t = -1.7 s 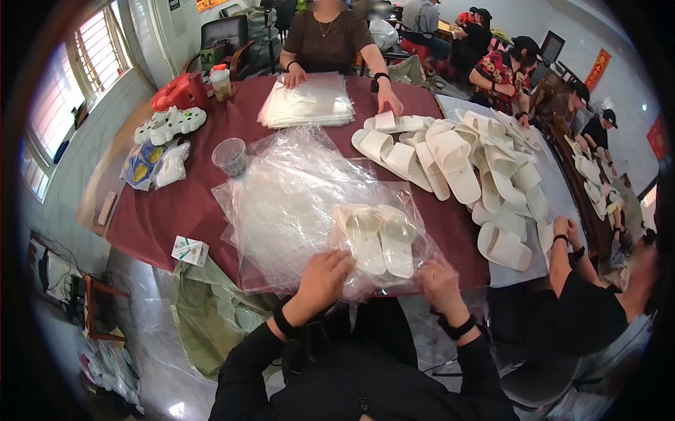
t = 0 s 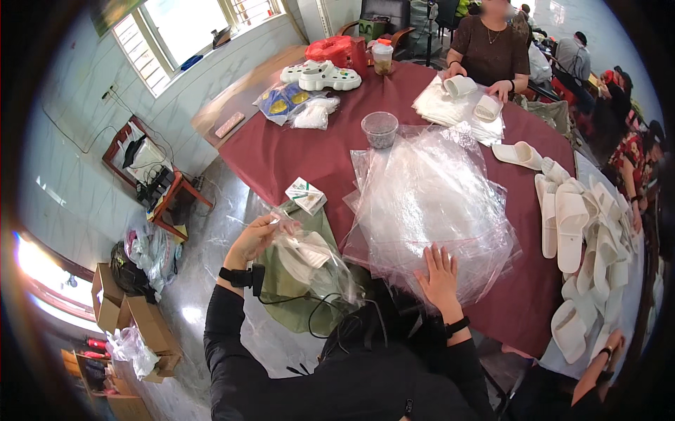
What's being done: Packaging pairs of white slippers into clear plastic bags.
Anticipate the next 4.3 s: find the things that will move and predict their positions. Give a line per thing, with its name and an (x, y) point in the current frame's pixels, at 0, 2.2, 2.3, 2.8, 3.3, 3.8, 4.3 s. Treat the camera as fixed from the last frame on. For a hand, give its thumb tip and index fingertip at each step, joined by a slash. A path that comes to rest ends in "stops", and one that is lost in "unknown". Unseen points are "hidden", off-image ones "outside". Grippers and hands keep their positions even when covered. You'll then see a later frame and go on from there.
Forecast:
left hand: (279, 223)/(290, 226) (404, 252)/(408, 236) (414, 253)/(418, 241) (422, 268)/(432, 244) (426, 267)/(435, 246) (431, 272)/(440, 249) (432, 273)/(441, 251)
right hand: (417, 272)/(429, 249) (434, 237)/(460, 214) (446, 225)/(470, 205) (452, 227)/(462, 203) (461, 231)/(467, 217) (565, 257)/(577, 261) (557, 244)/(558, 237)

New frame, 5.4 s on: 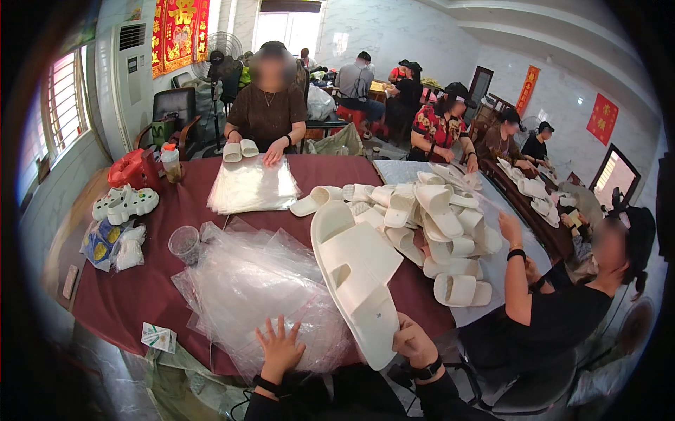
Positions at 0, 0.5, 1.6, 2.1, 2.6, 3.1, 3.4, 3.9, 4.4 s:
pair of white slippers: (356, 276) (324, 311) (328, 315) (328, 316) (332, 318) (344, 324) (350, 322) (344, 345) (338, 373)
left hand: (304, 346)/(298, 324) (303, 344)/(295, 324) (303, 344)/(292, 322) (304, 344)/(294, 323) (302, 344)/(293, 325) (301, 344)/(294, 324) (300, 343)/(294, 324) (292, 351)/(290, 336) (288, 343)/(277, 316)
right hand: (398, 346)/(372, 318) (345, 348)/(330, 336) (355, 326)/(357, 313) (324, 330)/(321, 314) (331, 325)/(328, 312) (333, 334)/(335, 324) (342, 327)/(343, 317) (358, 376)/(348, 351) (350, 393)/(332, 374)

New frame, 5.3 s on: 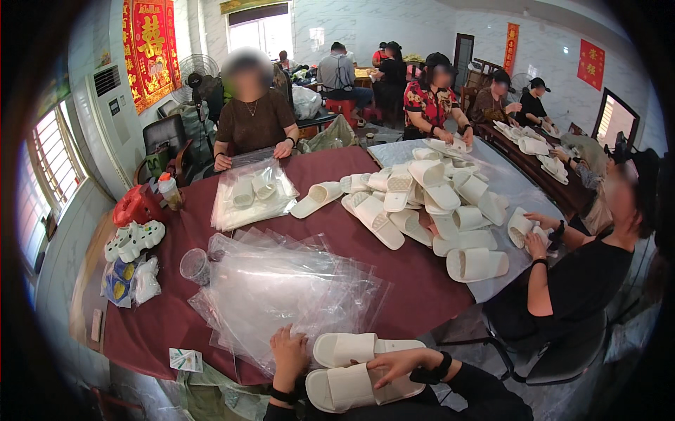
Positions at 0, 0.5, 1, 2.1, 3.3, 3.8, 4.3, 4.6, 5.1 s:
pair of white slippers: (366, 370) (365, 368) (364, 365) (345, 367) (345, 352) (354, 334) (353, 316) (349, 320) (349, 320)
clear plastic bag: (290, 298) (293, 304) (297, 303) (298, 304) (304, 308) (324, 310) (338, 300) stops
left hand: (306, 343)/(303, 335) (290, 327)/(288, 326) (291, 324)/(294, 323) (304, 353)/(293, 332) (319, 351)/(316, 330) (350, 365)/(368, 349) (357, 380)/(373, 364) (332, 373)/(332, 349) (323, 355)/(317, 334)
right hand: (376, 387)/(360, 374) (378, 382)/(362, 372) (377, 379)/(361, 367) (358, 376)/(339, 364) (331, 379)/(332, 367) (336, 359)/(337, 343) (340, 335)/(345, 323) (336, 343)/(339, 320) (351, 379)/(335, 354)

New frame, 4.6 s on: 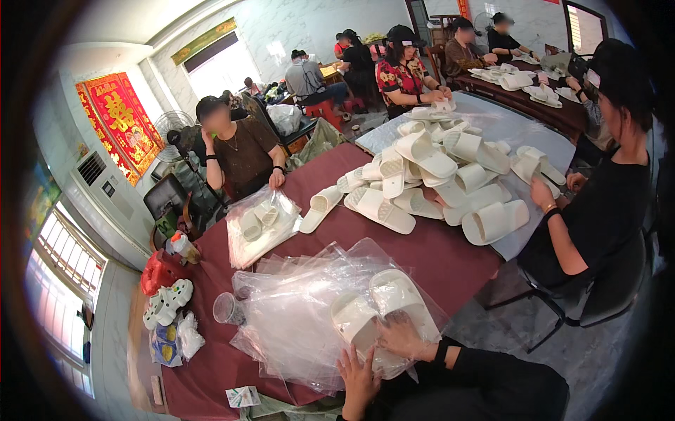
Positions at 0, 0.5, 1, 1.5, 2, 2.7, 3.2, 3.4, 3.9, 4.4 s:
pair of white slippers: (384, 316) (383, 316) (381, 314) (379, 311) (375, 307) (376, 304) (372, 301) (370, 297) stops
left hand: (381, 372)/(374, 348) (368, 357)/(355, 339) (361, 358)/(355, 338) (361, 361)/(359, 340) (367, 359)/(364, 342) stops
right hand: (378, 341)/(375, 319) (400, 373)/(377, 353) (387, 354)/(370, 335) (386, 353)/(376, 335) (401, 357)/(388, 333) (420, 354)/(408, 324) (413, 341)/(405, 314) (410, 336)/(407, 313) (412, 320)/(413, 307) (390, 349)/(387, 339)

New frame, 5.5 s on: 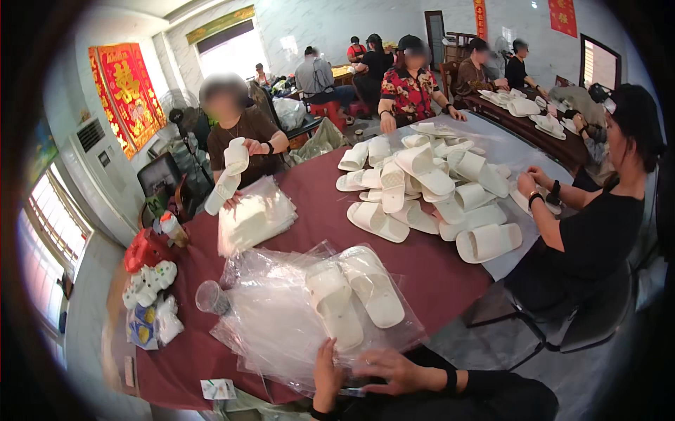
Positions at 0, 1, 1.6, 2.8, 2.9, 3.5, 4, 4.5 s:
pair of white slippers: (353, 296) (383, 269) outside hidden hidden hidden hidden hidden
clear plastic bag: (356, 305) (384, 275) outside hidden hidden hidden hidden hidden
left hand: (335, 360)/(337, 342) (288, 419)/(272, 415) outside outside (267, 393)/(242, 383) (315, 340)/(294, 325) (332, 346)/(312, 332) (344, 353)/(328, 336)
right hand: (372, 401)/(357, 377) (421, 297)/(417, 288) (299, 409)/(295, 405) (303, 402)/(286, 386) (313, 378)/(298, 361) (359, 362)/(351, 343) (355, 361)/(350, 343) (361, 357)/(356, 343)

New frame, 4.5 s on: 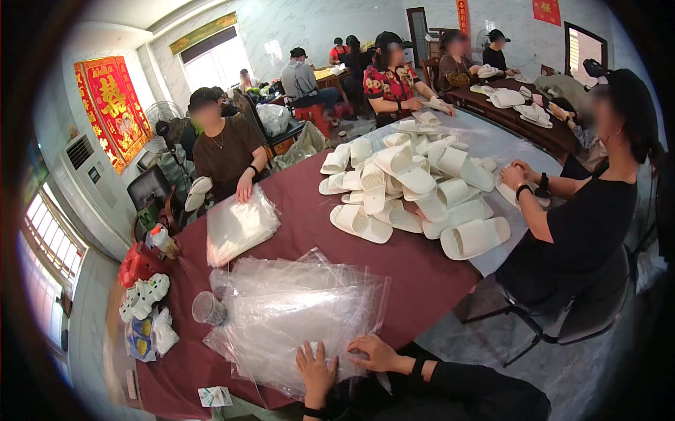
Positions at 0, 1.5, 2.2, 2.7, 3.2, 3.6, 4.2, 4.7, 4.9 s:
white slipper: (475, 238) (455, 252) (461, 231) (462, 238) (459, 225) (477, 215) (413, 260) (391, 309) (392, 316)
white slipper: (460, 192) (460, 192) (460, 192) (460, 192) (460, 196) (472, 185) (413, 215) (405, 276) (413, 284)
right hand: (352, 362)/(347, 348) (449, 246)/(448, 245) (455, 218)/(469, 199) (450, 213)/(460, 207) (441, 208)/(443, 206) (457, 196)/(460, 198) (415, 235)/(416, 233) (394, 292)/(392, 284) (394, 303)/(395, 295)

